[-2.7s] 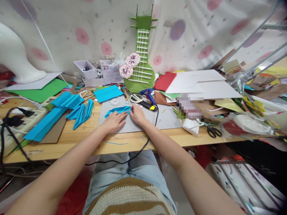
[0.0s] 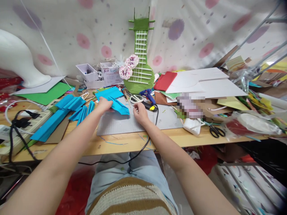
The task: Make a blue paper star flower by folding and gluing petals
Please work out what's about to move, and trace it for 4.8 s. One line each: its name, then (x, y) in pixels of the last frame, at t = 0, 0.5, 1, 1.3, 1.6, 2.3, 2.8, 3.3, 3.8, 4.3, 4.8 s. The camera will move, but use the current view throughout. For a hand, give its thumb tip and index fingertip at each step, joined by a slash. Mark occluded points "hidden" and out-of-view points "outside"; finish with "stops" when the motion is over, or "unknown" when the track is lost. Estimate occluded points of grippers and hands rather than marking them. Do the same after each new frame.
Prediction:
right hand: (134, 109)/(132, 107) (126, 117)/(125, 117) (126, 114)/(126, 112) stops

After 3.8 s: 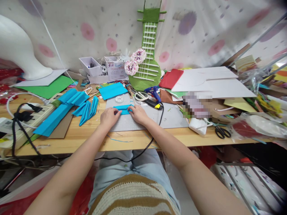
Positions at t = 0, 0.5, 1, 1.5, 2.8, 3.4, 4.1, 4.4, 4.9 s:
folded blue paper petal: (123, 109) (123, 109) (122, 109) (123, 110) (124, 109) (124, 109) (126, 112) (125, 110) (125, 102)
left hand: (121, 111)/(119, 113) (126, 112)/(118, 113) (123, 113)/(118, 112) (115, 113)/(117, 112) (121, 108)/(123, 108) (120, 107)/(120, 105) (125, 111)/(122, 116) (119, 107)/(118, 110) (130, 98)/(131, 101)
right hand: (129, 112)/(128, 110) (130, 112)/(128, 110) (128, 112)/(128, 109) (131, 111)/(128, 110) (128, 109)/(127, 108) (128, 108)/(128, 107) (130, 110)/(131, 115) (133, 109)/(133, 114) (127, 102)/(126, 108)

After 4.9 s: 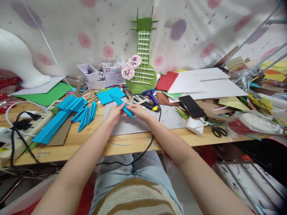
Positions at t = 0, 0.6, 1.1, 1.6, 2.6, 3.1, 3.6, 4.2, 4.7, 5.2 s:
folded blue paper petal: (122, 106) (121, 112) (119, 110) (123, 118) (121, 108) (119, 105) (112, 113) (102, 116) stops
left hand: (128, 102)/(129, 105) (111, 101)/(118, 103) (94, 100)/(104, 97) (126, 105)/(125, 108) (118, 116)/(116, 122) (124, 113)/(121, 114) (117, 115)/(113, 110) (102, 106)/(98, 105) (111, 101)/(109, 98) (107, 102)/(108, 99)
right hand: (124, 106)/(124, 111) (123, 117)/(124, 118) (122, 115)/(124, 115) (122, 101)/(122, 104) (128, 91)/(126, 95) (119, 102)/(120, 103) (113, 110)/(117, 110) (129, 107)/(129, 107) (133, 109)/(133, 109) (133, 110)/(133, 110)

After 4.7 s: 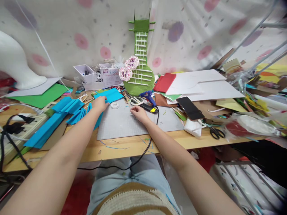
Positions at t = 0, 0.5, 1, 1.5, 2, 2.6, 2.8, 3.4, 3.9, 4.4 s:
blue paper sheet: (110, 95) (110, 96) (109, 96) (110, 96) (112, 89) (123, 117) (123, 116) (120, 116) stops
left hand: (109, 103)/(106, 100) (105, 104)/(106, 100) (105, 104)/(107, 101) (107, 101)/(103, 101) (113, 99)/(115, 96) (117, 121)/(118, 120) (116, 114)/(113, 113) (129, 125)/(129, 116) (128, 124)/(128, 118) (127, 119)/(127, 113)
right hand: (131, 111)/(131, 111) (131, 111)/(131, 111) (131, 112)/(131, 112) (131, 112)/(131, 112) (133, 108)/(136, 98) (135, 118)/(133, 118) (133, 111)/(133, 110) (132, 112)/(134, 106) stops

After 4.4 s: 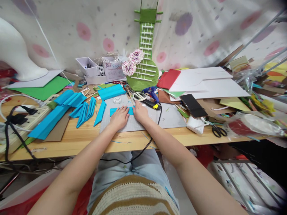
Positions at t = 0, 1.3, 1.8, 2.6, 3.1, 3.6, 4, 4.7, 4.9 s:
blue paper sheet: (123, 111) (124, 111) (124, 111) (123, 112) (126, 104) (130, 113) (131, 112) (121, 115) (126, 110)
left hand: (129, 114)/(129, 108) (125, 113)/(124, 106) (115, 115)/(114, 107) (121, 112)/(122, 107) (130, 107)/(129, 105) (133, 111)/(133, 115) (132, 112)/(130, 115) (120, 113)/(121, 114) (124, 107)/(125, 98)
right hand: (133, 107)/(135, 102) (132, 112)/(127, 106) (137, 112)/(132, 106) (136, 113)/(130, 108) (132, 103)/(136, 96) (132, 108)/(133, 105) (132, 107)/(133, 105) (131, 112)/(130, 107) (129, 109)/(129, 110)

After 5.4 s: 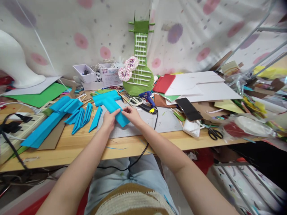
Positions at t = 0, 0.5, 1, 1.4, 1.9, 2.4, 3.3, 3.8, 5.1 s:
blue paper sheet: (115, 110) (113, 111) (107, 108) (105, 109) stops
white-handled scissors: (134, 100) (131, 101) (132, 106) (123, 116) (125, 118) stops
left hand: (122, 109)/(118, 107) (118, 109)/(114, 107) (113, 108)/(110, 105) (109, 108)/(107, 106) (108, 108)/(105, 106) (108, 108)/(106, 106) stops
right hand: (122, 112)/(122, 112) (133, 100)/(134, 98) (134, 112)/(134, 105) (124, 125)/(127, 118) (124, 127)/(127, 120) (124, 127)/(128, 121) (124, 127)/(129, 121) (123, 128)/(128, 120) (122, 126)/(129, 120)

